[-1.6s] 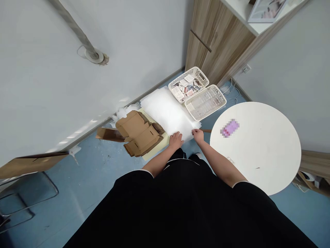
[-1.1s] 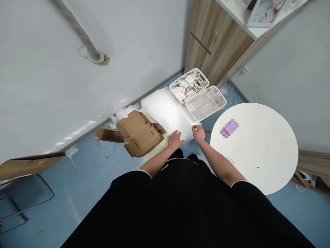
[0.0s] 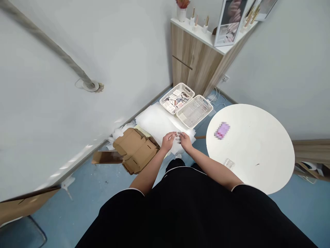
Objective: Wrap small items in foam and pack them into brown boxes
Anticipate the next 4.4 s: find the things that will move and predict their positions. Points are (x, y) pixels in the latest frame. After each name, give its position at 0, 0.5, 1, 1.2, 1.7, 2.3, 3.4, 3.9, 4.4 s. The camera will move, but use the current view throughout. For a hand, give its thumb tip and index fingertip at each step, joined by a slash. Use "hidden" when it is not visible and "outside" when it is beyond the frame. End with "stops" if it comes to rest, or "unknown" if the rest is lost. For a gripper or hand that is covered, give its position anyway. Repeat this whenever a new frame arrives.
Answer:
white foam sheet: (174, 140) (213, 151) (244, 154) (243, 147) (235, 146) (242, 151) (245, 150) (243, 152) (253, 150)
left hand: (174, 135)/(177, 134) (199, 143)/(199, 143) (230, 151)/(227, 152) (233, 148)/(232, 149) (225, 146)/(223, 145) (225, 167)/(230, 161) (237, 167)/(243, 163) (230, 158)/(229, 157) (238, 163)/(238, 163)
right hand: (178, 136)/(176, 133) (235, 150)/(231, 148) (261, 137)/(263, 132) (252, 152)/(251, 147) (237, 165)/(233, 158) (245, 169)/(242, 161) (245, 174)/(242, 168) (247, 168)/(243, 167) (243, 166)/(240, 166)

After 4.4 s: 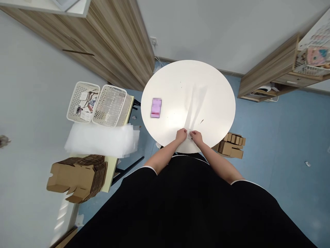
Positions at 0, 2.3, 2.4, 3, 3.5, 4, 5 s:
white foam sheet: (194, 112) (190, 106) (190, 106) (192, 105) (193, 104) (192, 106) (189, 116)
right hand: (191, 133)/(190, 134) (191, 134)/(186, 131) (191, 132)/(187, 129) (191, 122)/(188, 122) (191, 122)/(190, 118) (191, 128)/(189, 122) (192, 128)/(192, 125)

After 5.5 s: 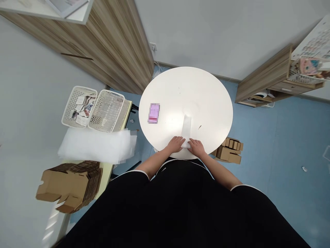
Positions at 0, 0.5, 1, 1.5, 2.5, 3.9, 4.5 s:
white foam sheet: (186, 132) (186, 129) (185, 135) (185, 134) (177, 142) stops
brown cardboard mailer box: (63, 189) (63, 189) (63, 189) (63, 189) (63, 189) (52, 203) (91, 166)
left hand: (182, 147)/(185, 140) (183, 135)/(184, 131) (182, 144)/(185, 138) (183, 138)/(183, 134) (134, 169)/(133, 165) (53, 226)/(62, 218) (69, 189)/(80, 181)
right hand: (189, 148)/(188, 142) (190, 133)/(188, 130) (188, 145)/(187, 137) (189, 135)/(188, 133) (131, 161)/(130, 159) unknown

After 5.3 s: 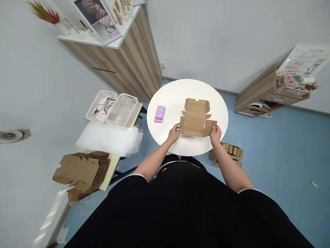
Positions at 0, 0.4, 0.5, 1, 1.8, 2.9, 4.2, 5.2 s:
white foam sheet: (184, 133) (186, 132) (184, 131) (165, 128) stops
brown cardboard mailer box: (196, 119) (203, 128) (205, 130) (188, 129) (189, 129) (192, 131) (189, 128) (186, 124)
left hand: (180, 130)/(179, 124) (185, 136)/(188, 130) (182, 134)/(185, 131) (166, 136)/(170, 129) (180, 139)/(175, 127) (181, 140)/(181, 135) (183, 138)/(180, 133) (162, 128)/(161, 128)

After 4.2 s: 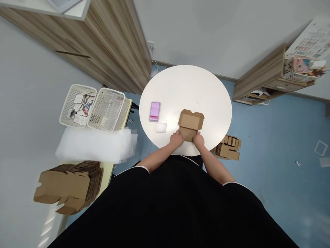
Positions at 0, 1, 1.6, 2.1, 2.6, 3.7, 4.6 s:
white foam sheet: (161, 127) (161, 128) (184, 131) (186, 131) (184, 132) hidden hidden
brown cardboard mailer box: (190, 126) (186, 122) (186, 122) (186, 122) (186, 125) (184, 135) (185, 133)
left hand: (185, 138)/(180, 132) (160, 128)/(158, 128) (180, 133)/(178, 129) (181, 133)/(182, 131) (176, 115)/(179, 117) (176, 141)/(176, 139) (181, 143)/(178, 128)
right hand: (195, 136)/(196, 135) (164, 129)/(166, 127) (186, 132)/(187, 130) (187, 132)/(188, 132) (201, 117)/(195, 119) (190, 142)/(190, 141) (191, 140)/(192, 132)

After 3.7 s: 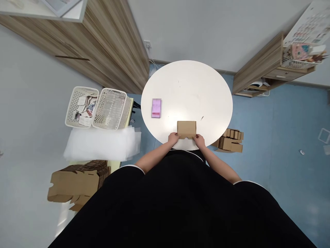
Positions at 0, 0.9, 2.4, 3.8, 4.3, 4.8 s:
brown cardboard mailer box: (187, 130) (187, 128) (209, 131) (229, 131) stops
left hand: (180, 135)/(179, 135) (184, 137)/(180, 123) (206, 133)/(203, 124) (229, 132)/(225, 130) (230, 136)/(226, 136) (238, 146)/(233, 145)
right hand: (193, 136)/(193, 135) (194, 134)/(195, 127) (214, 139)/(216, 134) (233, 134)/(234, 132) (237, 144)/(236, 142) (241, 151)/(237, 146)

